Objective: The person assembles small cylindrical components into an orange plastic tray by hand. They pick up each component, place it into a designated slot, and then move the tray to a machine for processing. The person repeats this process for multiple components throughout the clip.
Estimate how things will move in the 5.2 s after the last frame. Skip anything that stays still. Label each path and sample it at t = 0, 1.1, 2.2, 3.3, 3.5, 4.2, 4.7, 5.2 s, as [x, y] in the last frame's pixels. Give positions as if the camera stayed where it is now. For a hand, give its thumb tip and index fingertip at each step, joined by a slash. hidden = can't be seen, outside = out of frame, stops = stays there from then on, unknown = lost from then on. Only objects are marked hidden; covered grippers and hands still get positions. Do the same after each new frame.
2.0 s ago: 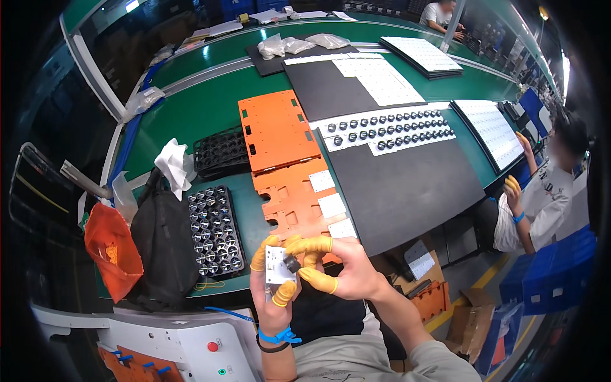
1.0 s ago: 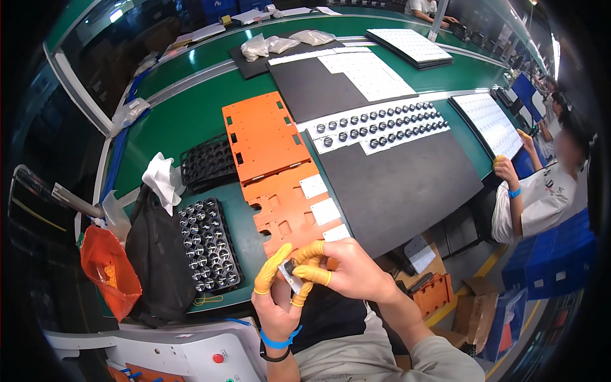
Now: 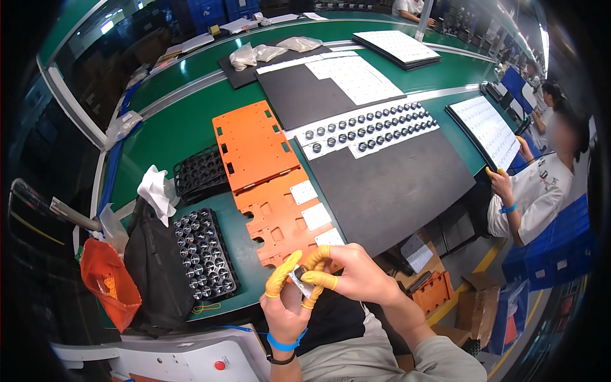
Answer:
small white square plate: [301, 282] [270, 265] [255, 246] [254, 214] stops
small white square plate: hidden hidden hidden hidden hidden [229, 318] [242, 313] [259, 295]
black cylindrical component: [301, 274] [273, 260] hidden hidden hidden hidden hidden hidden
black cylindrical component: hidden hidden hidden hidden hidden hidden [204, 219] [265, 274]
left hand: [323, 286]/[291, 262] [282, 271]/[260, 248] [246, 247]/[241, 248] [246, 219]/[236, 223] [235, 250]/[236, 249] [216, 318]/[223, 298] [230, 319]/[237, 290] [255, 311]/[241, 273]
right hand: [309, 277]/[307, 262] [286, 277]/[278, 250] [289, 272]/[285, 251] [290, 275]/[288, 259] [291, 277]/[286, 263] [204, 226]/[209, 215] [202, 225]/[209, 215] [271, 282]/[263, 262]

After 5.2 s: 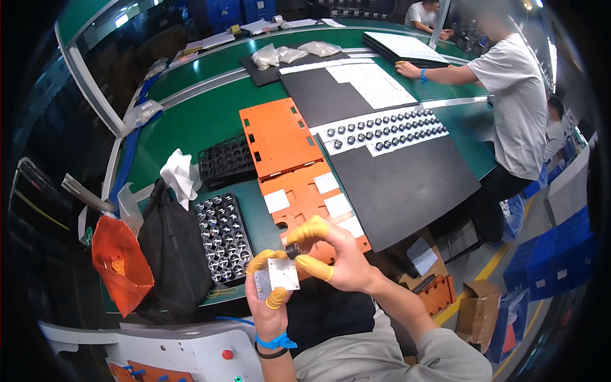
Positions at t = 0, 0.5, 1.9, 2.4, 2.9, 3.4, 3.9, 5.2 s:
small white square plate: [284, 274] [299, 271] [330, 289] [331, 284] [290, 284] [297, 289] [297, 277] [281, 226]
small white square plate: [263, 284] [276, 287] hidden hidden hidden hidden hidden hidden
black cylindrical component: [293, 251] [305, 262] [307, 288] [310, 267] [305, 272] [302, 282] [301, 270] hidden
left hand: [281, 288]/[265, 254] [319, 286]/[282, 253] [337, 287]/[321, 271] [338, 285]/[322, 267] [281, 298]/[282, 273] [288, 297]/[301, 277] [297, 285]/[305, 272] [274, 226]/[266, 235]
right hand: [298, 260]/[293, 240] [312, 270]/[303, 250] [311, 295]/[307, 273] [311, 279]/[311, 256] [312, 281]/[305, 259] [312, 289]/[301, 271] [311, 290]/[299, 260] [311, 271]/[307, 241]

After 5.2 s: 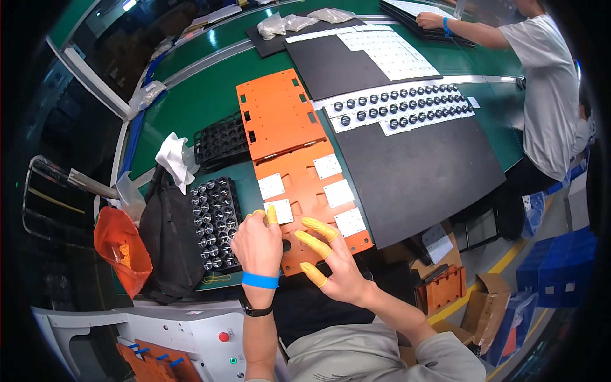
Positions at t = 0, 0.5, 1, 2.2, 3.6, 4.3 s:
small white square plate: hidden hidden hidden [251, 304] [247, 290] [263, 278]
black cylindrical component: hidden hidden hidden hidden [250, 275] [264, 271]
left hand: [269, 213]/[262, 221] [272, 214]/[266, 226] [273, 212]/[269, 227] [267, 308]/[247, 287] [275, 301]/[230, 265] [270, 295]/[251, 249]
right hand: [303, 266]/[298, 235] [300, 270]/[294, 242] [302, 269]/[297, 245] [236, 234]/[232, 212] [258, 286]/[249, 267] [276, 282]/[261, 262]

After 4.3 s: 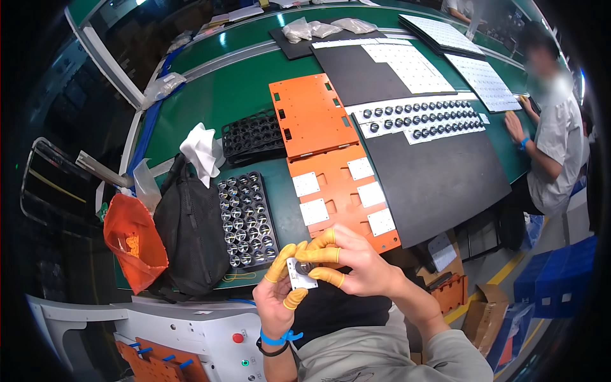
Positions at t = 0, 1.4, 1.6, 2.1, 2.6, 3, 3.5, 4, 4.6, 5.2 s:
small white square plate: [301, 274] [332, 264] [336, 259] [335, 255] [312, 245] [316, 245] [319, 243] stops
black cylindrical component: [304, 266] [332, 259] [334, 255] hidden hidden hidden hidden hidden hidden hidden
left hand: [310, 290]/[287, 245] [336, 268]/[328, 248] [335, 267]/[328, 254] [330, 258]/[321, 254] [305, 248]/[293, 246] [312, 247]/[301, 250] stops
right hand: [314, 277]/[303, 257] [330, 269]/[324, 247] [333, 269]/[325, 247] [336, 263]/[326, 247] [349, 246]/[341, 230] [349, 247]/[341, 231] stops

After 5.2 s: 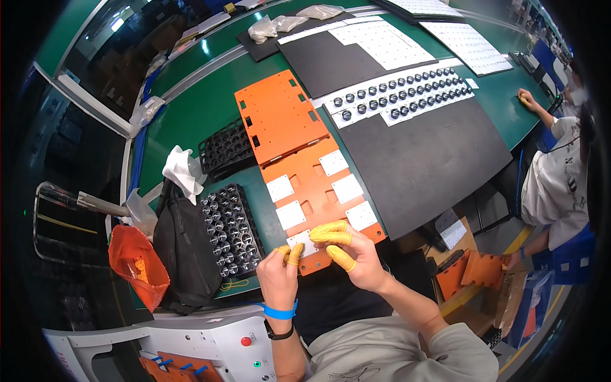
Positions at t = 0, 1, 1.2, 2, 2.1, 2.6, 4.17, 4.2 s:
orange hinged fixture tray: [297, 157] [297, 157] [297, 157] [313, 186] [319, 205] [315, 202] outside outside
left hand: [299, 248]/[291, 252] [300, 244]/[295, 250] [300, 244]/[296, 251] [302, 241]/[299, 246] [302, 243]/[300, 247] [298, 252]/[311, 258] outside outside
right hand: [326, 250]/[316, 237] [325, 250]/[313, 240] [322, 237]/[309, 228] [313, 113]/[323, 88] [328, 154]/[324, 113] [373, 263]/[371, 189] outside/[164, 367] [170, 381]/[162, 364]

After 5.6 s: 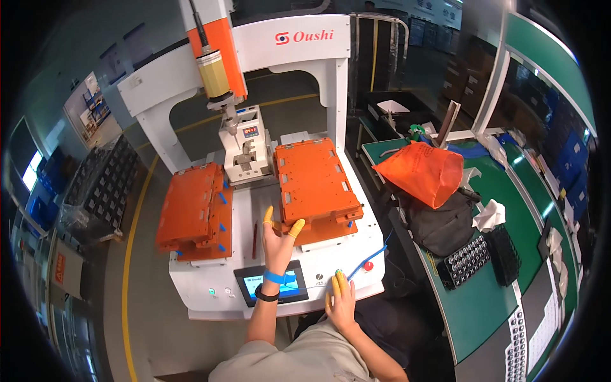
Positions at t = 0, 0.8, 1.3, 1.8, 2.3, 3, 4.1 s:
orange hinged fixture tray: [190, 205] [192, 201] [175, 185] [248, 220] [430, 297] [470, 321] [484, 314]
left hand: [301, 222]/[278, 209] [175, 221]/[186, 239] [145, 182]/[151, 182] [183, 256]/[200, 232] [353, 276]/[367, 268] [427, 319]/[431, 309] [435, 330]/[441, 314]
right hand: [330, 295]/[336, 277] [349, 301]/[364, 285] [353, 298]/[368, 283] [354, 302]/[370, 287] [397, 352]/[424, 340] [462, 349]/[464, 340] [451, 346]/[470, 336]

